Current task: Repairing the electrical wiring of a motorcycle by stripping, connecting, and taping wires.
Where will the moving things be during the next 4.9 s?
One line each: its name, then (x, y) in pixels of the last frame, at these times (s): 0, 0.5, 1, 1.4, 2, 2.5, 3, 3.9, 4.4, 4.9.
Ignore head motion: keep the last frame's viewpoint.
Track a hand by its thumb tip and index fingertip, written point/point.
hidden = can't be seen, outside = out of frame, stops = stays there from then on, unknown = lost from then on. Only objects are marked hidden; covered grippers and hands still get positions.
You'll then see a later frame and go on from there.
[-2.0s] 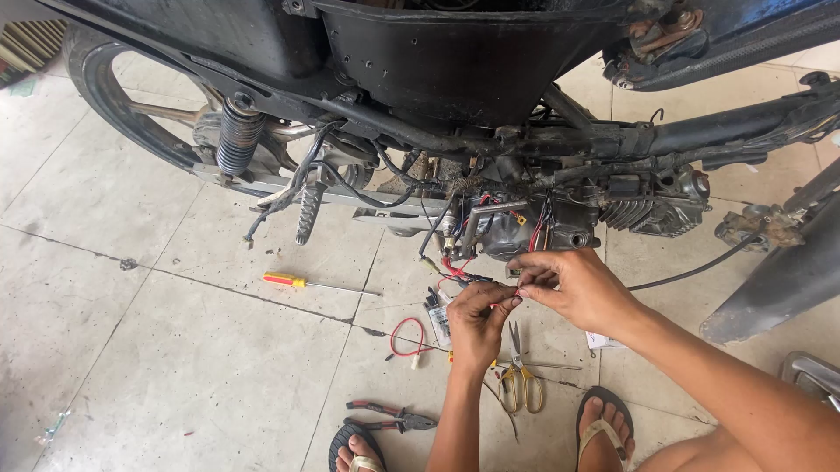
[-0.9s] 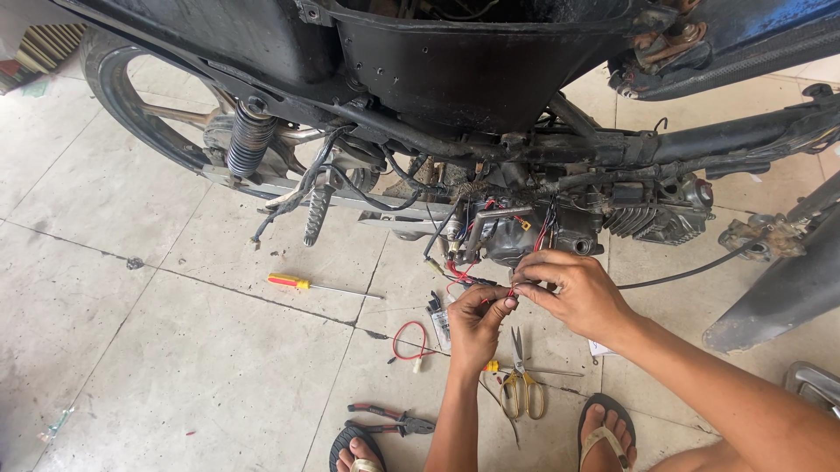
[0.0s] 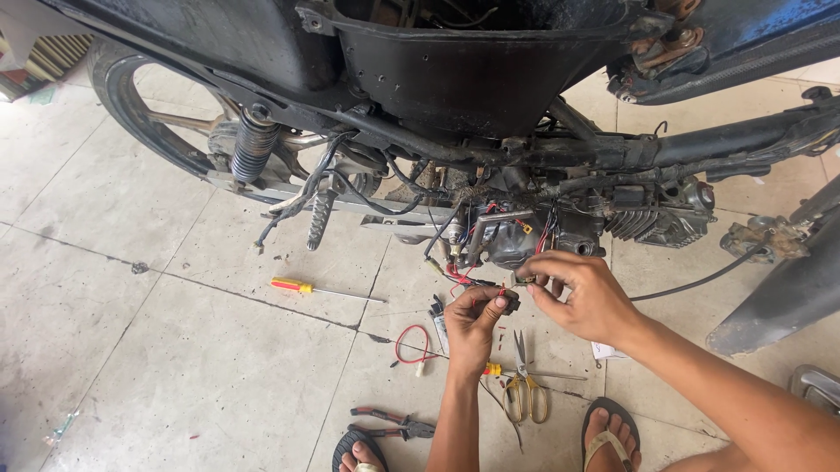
right hand: (536, 288)/(521, 278) (521, 298)/(512, 285) (519, 293)/(515, 283) (519, 293)/(514, 282) (517, 293)/(516, 284) (519, 296)/(519, 293) (503, 313)/(495, 299) (531, 294)/(526, 286) stops

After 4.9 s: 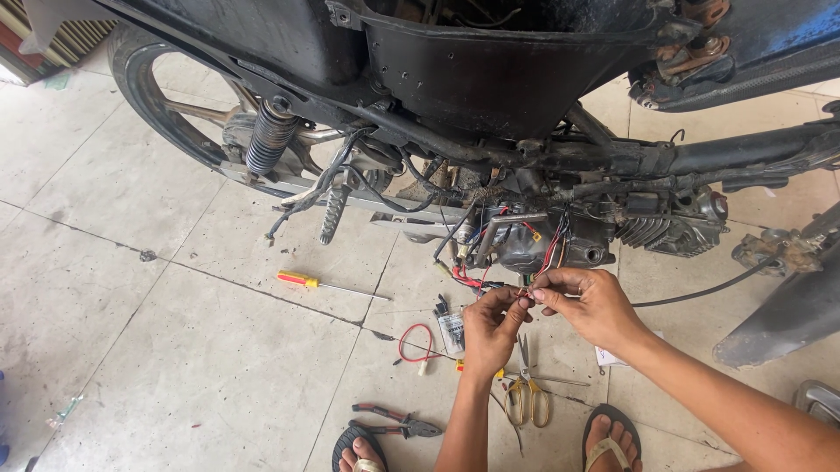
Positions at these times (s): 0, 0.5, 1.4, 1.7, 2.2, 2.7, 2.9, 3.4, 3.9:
right hand: (536, 296)/(534, 286) (537, 292)/(533, 287) (552, 300)/(535, 287) (544, 298)/(532, 291) (547, 297)/(539, 296) (542, 304)/(542, 306) (539, 299)/(540, 308) (546, 300)/(539, 296) (548, 302)/(547, 303)

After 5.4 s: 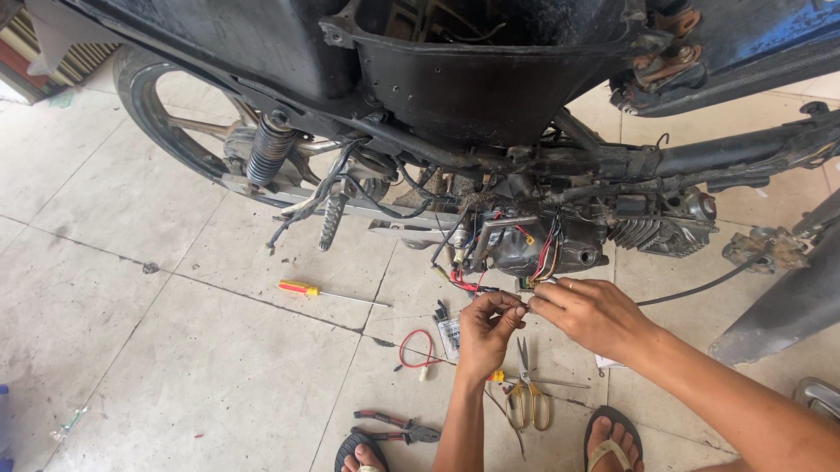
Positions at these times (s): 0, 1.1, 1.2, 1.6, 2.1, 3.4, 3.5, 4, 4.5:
left hand: (525, 308)/(520, 307) (528, 308)/(525, 307) (530, 309)/(525, 306) (526, 309)/(521, 307) (532, 310)/(527, 307) (530, 314)/(520, 297) (530, 313)/(520, 298) (507, 296)/(506, 284) (513, 298)/(495, 270)
right hand: (547, 302)/(541, 303) (539, 301)/(545, 315) (542, 293)/(546, 315) (553, 302)/(541, 295) (541, 312)/(543, 326) (553, 314)/(545, 303) (552, 310)/(545, 303) (527, 313)/(514, 285) (514, 310)/(509, 301)

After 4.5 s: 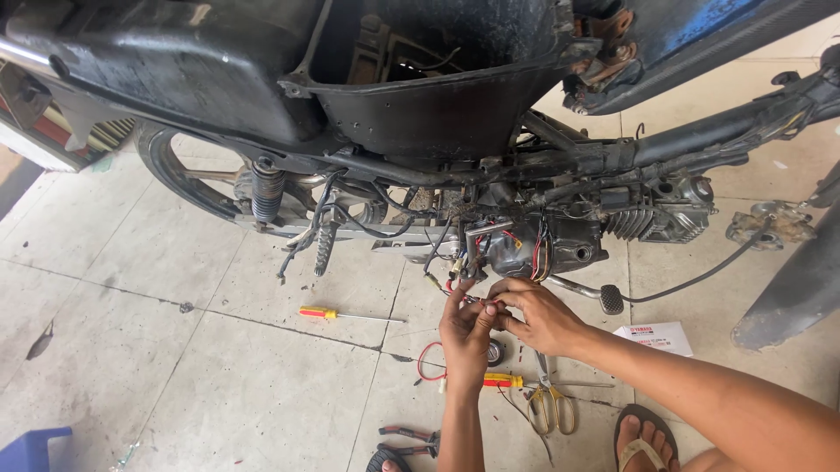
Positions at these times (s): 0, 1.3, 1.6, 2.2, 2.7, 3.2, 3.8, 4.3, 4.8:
left hand: (492, 308)/(475, 282) (481, 307)/(480, 304) (493, 308)/(489, 306) (495, 307)/(490, 296) (491, 309)/(488, 304) (495, 310)/(484, 294) (497, 315)/(496, 306) (497, 320)/(498, 312) (503, 323)/(505, 320)
right hand: (497, 319)/(492, 311) (504, 312)/(495, 296) (501, 303)/(499, 297) (504, 301)/(499, 297) (507, 303)/(504, 303) (507, 304)/(501, 305) (500, 314)/(493, 311) (524, 304)/(502, 303) (523, 319)/(494, 312)

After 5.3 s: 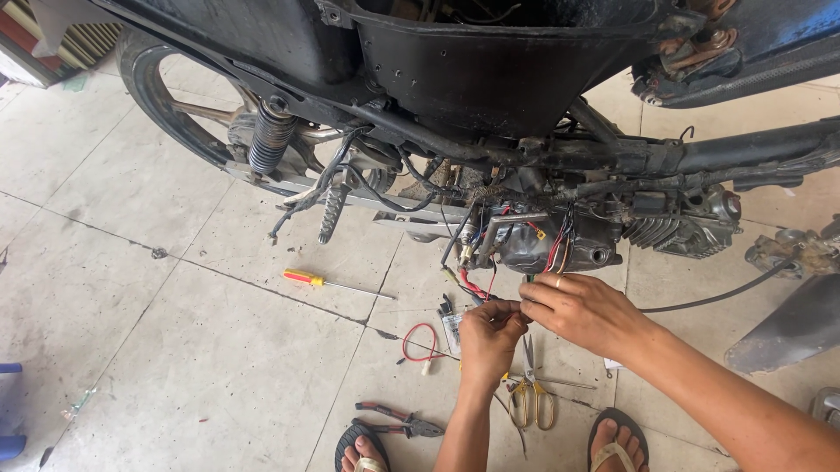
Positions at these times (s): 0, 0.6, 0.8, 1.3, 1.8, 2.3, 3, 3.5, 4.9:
left hand: (520, 320)/(525, 311) (516, 309)/(521, 295) (513, 305)/(528, 297) (527, 316)/(533, 317) (510, 311)/(512, 312) (515, 318)/(520, 313) stops
right hand: (547, 312)/(527, 301) (540, 305)/(526, 295) (545, 307)/(533, 293) (544, 329)/(535, 321) (527, 321)/(521, 309) (539, 311)/(537, 321) (552, 321)/(529, 307) (557, 321)/(535, 309) (555, 298)/(553, 327)

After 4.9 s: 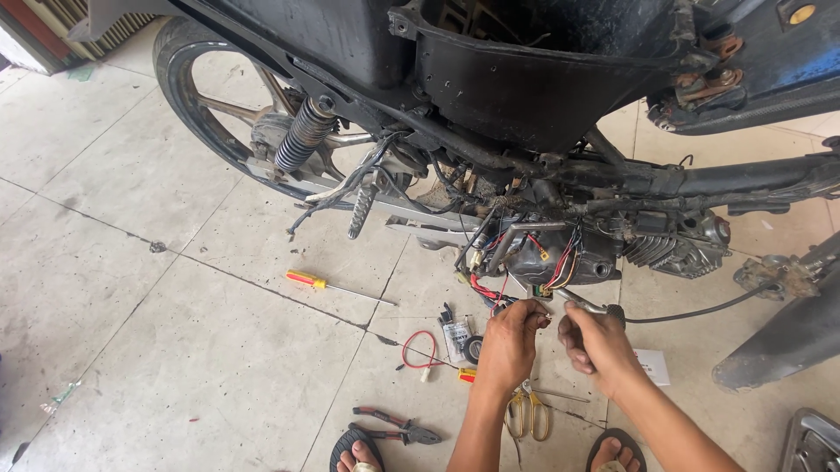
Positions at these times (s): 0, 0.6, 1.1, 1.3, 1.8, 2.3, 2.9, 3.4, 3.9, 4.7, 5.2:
red and black wire bundle with black connector: (539, 309) (540, 312) (542, 312) (541, 310) (541, 310) (543, 312) (540, 314) (544, 312) (540, 321) (536, 330) (528, 331)
left hand: (537, 321)/(540, 314) (536, 322)/(540, 316) (536, 319)/(541, 312) (535, 320)/(540, 313) (538, 315)/(541, 317) (541, 324)/(547, 320) (539, 331)/(532, 289) (543, 322)/(549, 316) (547, 328)/(539, 320) (537, 335)/(542, 324) (528, 332)/(525, 318)
right hand: (569, 305)/(566, 332) (556, 327)/(556, 315) (554, 330)/(559, 308) (562, 326)/(559, 314) (560, 313)/(560, 321) (549, 324)/(550, 333) (559, 323)/(550, 315) (556, 322)/(555, 309) (558, 322)/(552, 324) (557, 340)/(553, 337) (547, 342)/(545, 336)

